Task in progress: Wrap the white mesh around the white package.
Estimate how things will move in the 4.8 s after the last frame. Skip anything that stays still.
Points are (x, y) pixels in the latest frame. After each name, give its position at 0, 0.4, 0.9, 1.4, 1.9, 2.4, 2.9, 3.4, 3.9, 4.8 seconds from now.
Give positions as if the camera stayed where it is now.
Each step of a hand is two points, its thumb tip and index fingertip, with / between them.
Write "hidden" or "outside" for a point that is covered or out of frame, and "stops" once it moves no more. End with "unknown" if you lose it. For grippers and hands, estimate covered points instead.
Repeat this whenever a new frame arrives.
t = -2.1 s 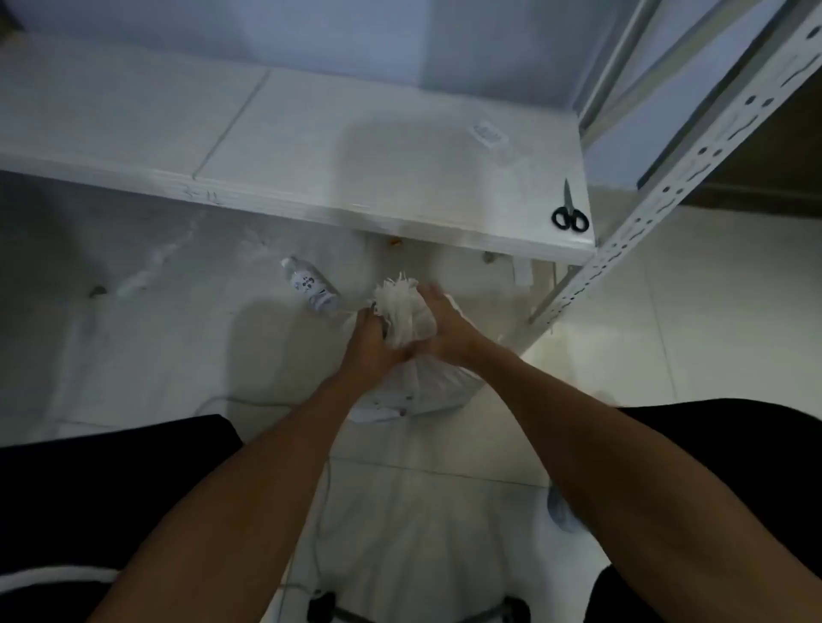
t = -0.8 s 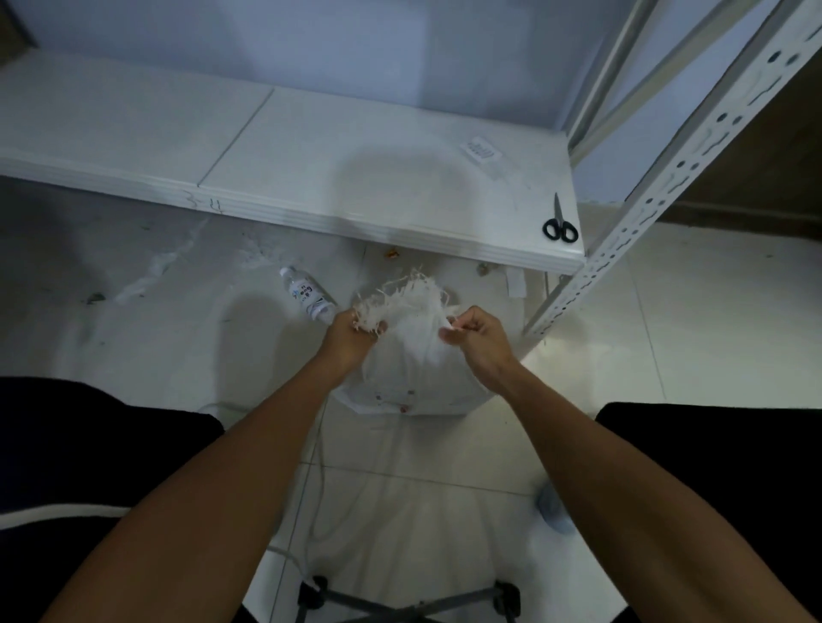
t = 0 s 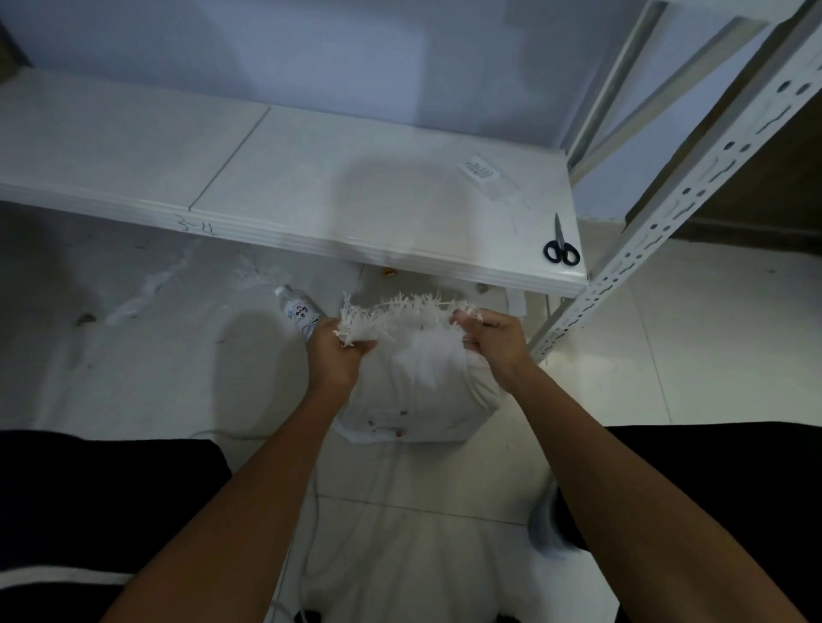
white mesh-wrapped package: (411, 372) (407, 369) (401, 368) (406, 363) (406, 366) (397, 383) (411, 395) (412, 397) (408, 396) (421, 354)
left hand: (376, 342)/(360, 328) (357, 338)/(346, 322) (378, 336)/(369, 332) (368, 334)/(363, 331) (366, 328)/(367, 316) (369, 343)/(379, 330) (406, 361)/(407, 334) (423, 384)/(426, 351) (388, 334)/(394, 308) (444, 347)/(422, 344)
right hand: (457, 317)/(455, 325) (470, 342)/(472, 309) (434, 348)/(440, 359) (454, 300)/(457, 302) (435, 336)/(442, 330) (362, 394)/(392, 332) (412, 356)/(411, 350) (407, 360)/(408, 337) (400, 350)/(393, 342) (424, 325)/(420, 319)

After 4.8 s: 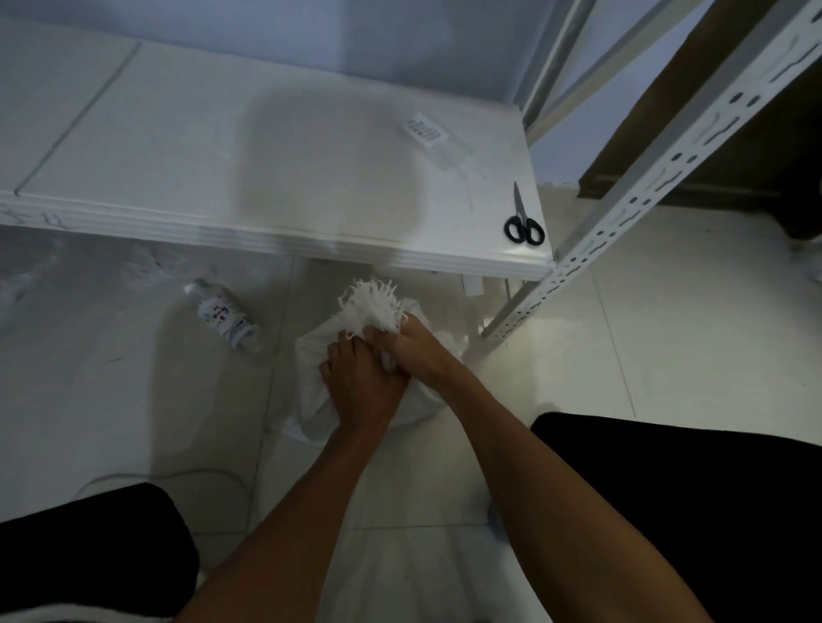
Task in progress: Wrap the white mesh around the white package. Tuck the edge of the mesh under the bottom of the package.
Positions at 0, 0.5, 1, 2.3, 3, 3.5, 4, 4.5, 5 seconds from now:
white mesh-wrapped package: (370, 366) (369, 371) (377, 368) (411, 317) (413, 333) (404, 333) (378, 412) (376, 396) (370, 393)
thin white zip tie: (466, 190) (466, 190) (466, 190) (481, 172) (480, 182) (451, 239) (348, 316) (344, 320) (341, 323)
left hand: (397, 355)/(370, 351) (378, 343)/(366, 355) (383, 342)/(373, 349) (410, 290)/(404, 299) (423, 278)/(414, 293) (413, 282)/(409, 295) (383, 365)/(375, 388) (380, 377)/(370, 394) (376, 367)/(366, 351)
right hand: (370, 331)/(365, 324) (370, 329)/(372, 325) (423, 234)/(429, 217) (489, 198)/(488, 200) (489, 207)/(488, 212) (462, 233)/(461, 225) (420, 344)/(420, 359) (408, 367)/(397, 369) (383, 372)/(383, 368)

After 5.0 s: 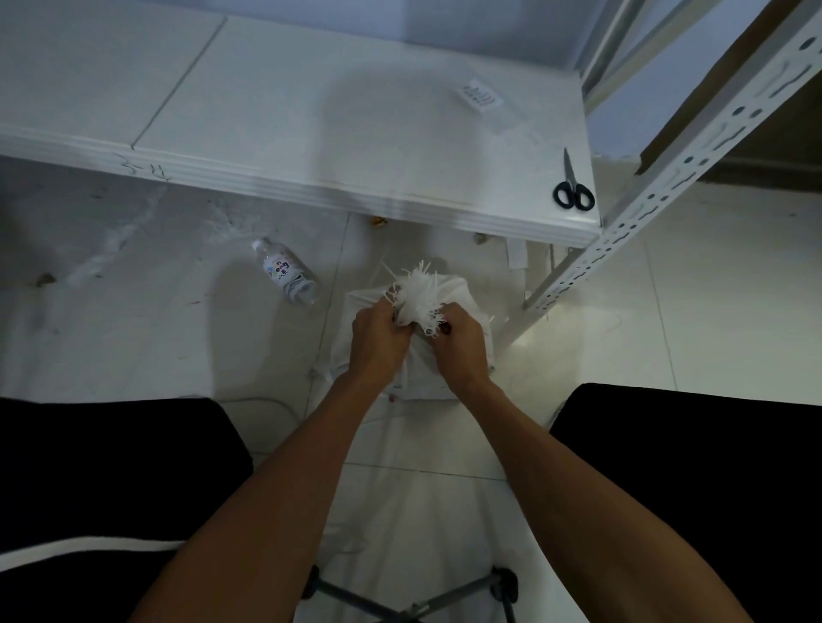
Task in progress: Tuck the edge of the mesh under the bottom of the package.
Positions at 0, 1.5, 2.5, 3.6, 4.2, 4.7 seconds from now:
white mesh-wrapped package: (411, 338) (411, 334) (412, 331) (416, 325) stops
thin white zip tie: (389, 271) hidden hidden hidden hidden (438, 319)
left hand: (418, 314)/(410, 299) (417, 327)/(392, 314) (396, 315)/(386, 327) (427, 333)/(429, 328) (434, 324)/(425, 326) (433, 323)/(433, 323)
right hand: (424, 320)/(424, 317) (431, 326)/(424, 323) (428, 336)/(431, 348) (430, 311)/(430, 329) (435, 322)/(434, 327) (449, 326)/(440, 319)

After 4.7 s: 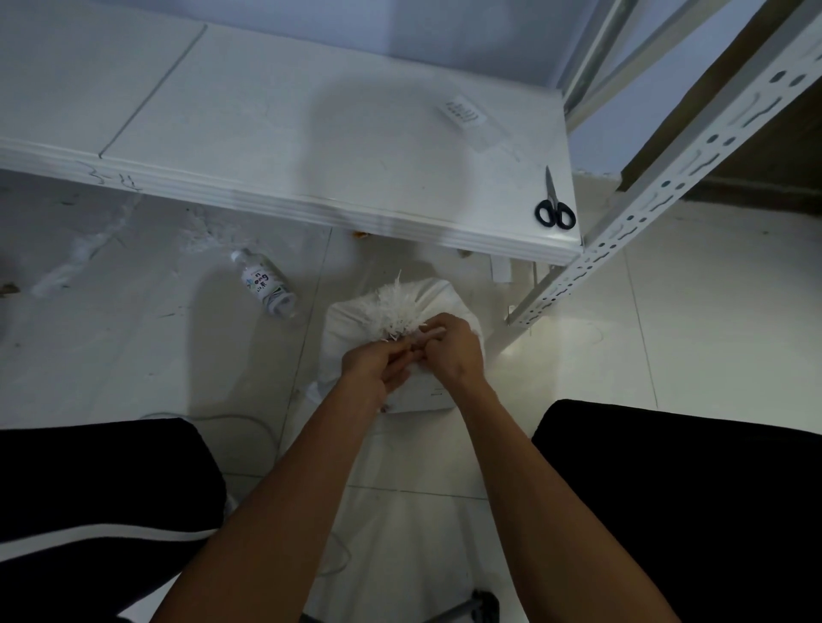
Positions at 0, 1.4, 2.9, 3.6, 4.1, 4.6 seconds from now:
left hand: (413, 342)/(413, 342) (417, 345)/(410, 342) (409, 345)/(395, 318) (412, 335)/(402, 324) (415, 332)/(400, 316) (418, 332)/(403, 314)
right hand: (430, 344)/(421, 337) (419, 354)/(416, 348) (420, 346)/(428, 328) (417, 338)/(433, 325) (421, 333)/(433, 325) (417, 336)/(416, 341)

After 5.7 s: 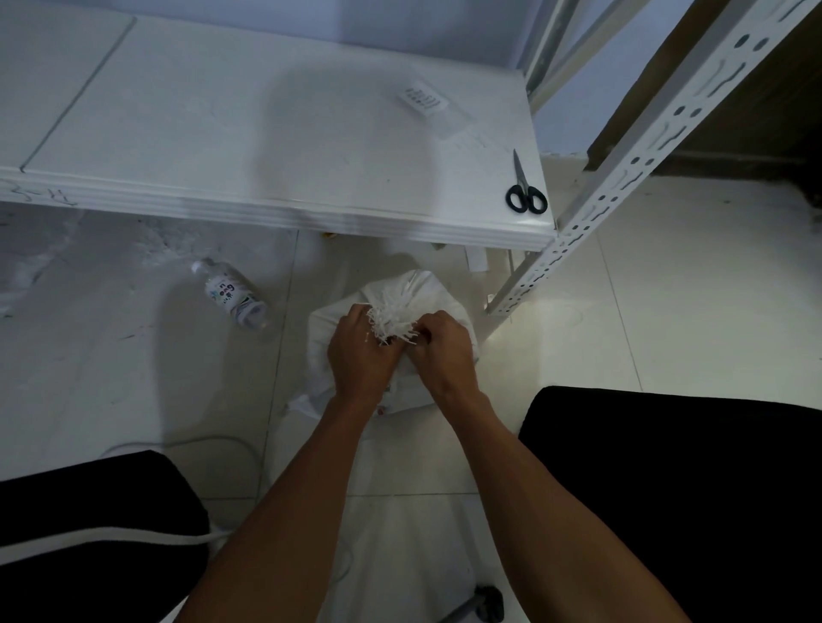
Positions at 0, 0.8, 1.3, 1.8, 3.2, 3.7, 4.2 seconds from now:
thin white zip tie: hidden hidden hidden (411, 329) (402, 333) (398, 329) (394, 322)
left hand: (410, 326)/(383, 325) (397, 332)/(387, 311) (405, 336)/(393, 316) (402, 339)/(390, 315) (388, 344)/(384, 318) (376, 310)/(369, 303) (366, 270)/(394, 240)
right hand: (419, 340)/(413, 341) (408, 330)/(410, 333) (419, 322)/(415, 317) (441, 334)/(421, 327) (421, 330)/(415, 333) (408, 330)/(405, 333) (400, 323)/(407, 323)

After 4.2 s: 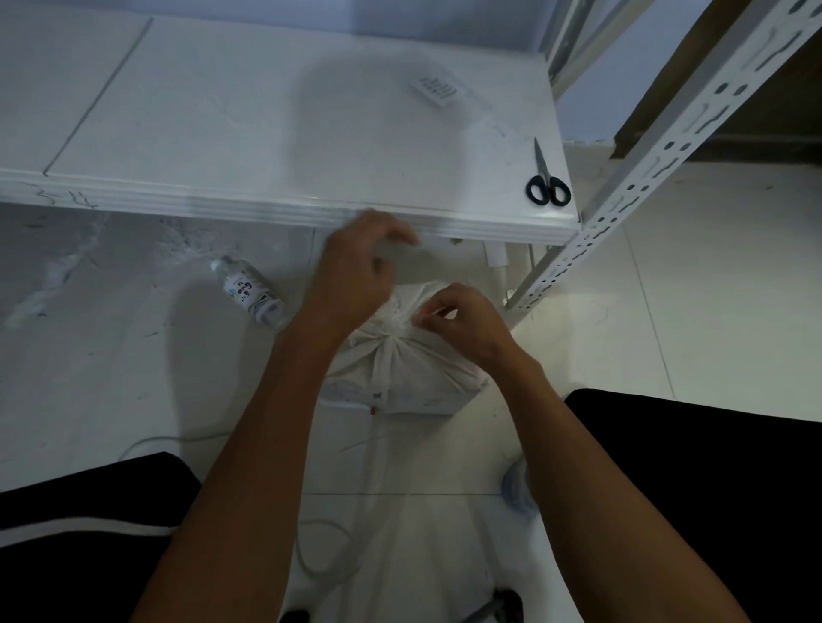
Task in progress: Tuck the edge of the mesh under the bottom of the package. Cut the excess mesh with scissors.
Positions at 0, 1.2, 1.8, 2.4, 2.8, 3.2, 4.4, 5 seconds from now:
black-handled scissors: (546, 180) (546, 180) (546, 180) (546, 173) (543, 177) (515, 184) (430, 355) (430, 356)
thin white zip tie: (408, 321) (408, 322) (411, 316) (411, 316) (412, 312) (410, 312) (398, 283) (396, 279)
left hand: (378, 268)/(408, 237) (391, 321)/(389, 325) (408, 326)/(407, 321) (406, 323)/(404, 320) (406, 320)/(406, 318) (405, 318)/(401, 314) (397, 302)/(399, 298) (397, 297)/(399, 294)
right hand: (415, 322)/(422, 322) (419, 313)/(425, 319) (416, 307)/(424, 313) (551, 173)/(553, 177) (539, 185)/(558, 188) (509, 202)/(513, 224) (427, 374)/(460, 374) (429, 376)/(456, 378)

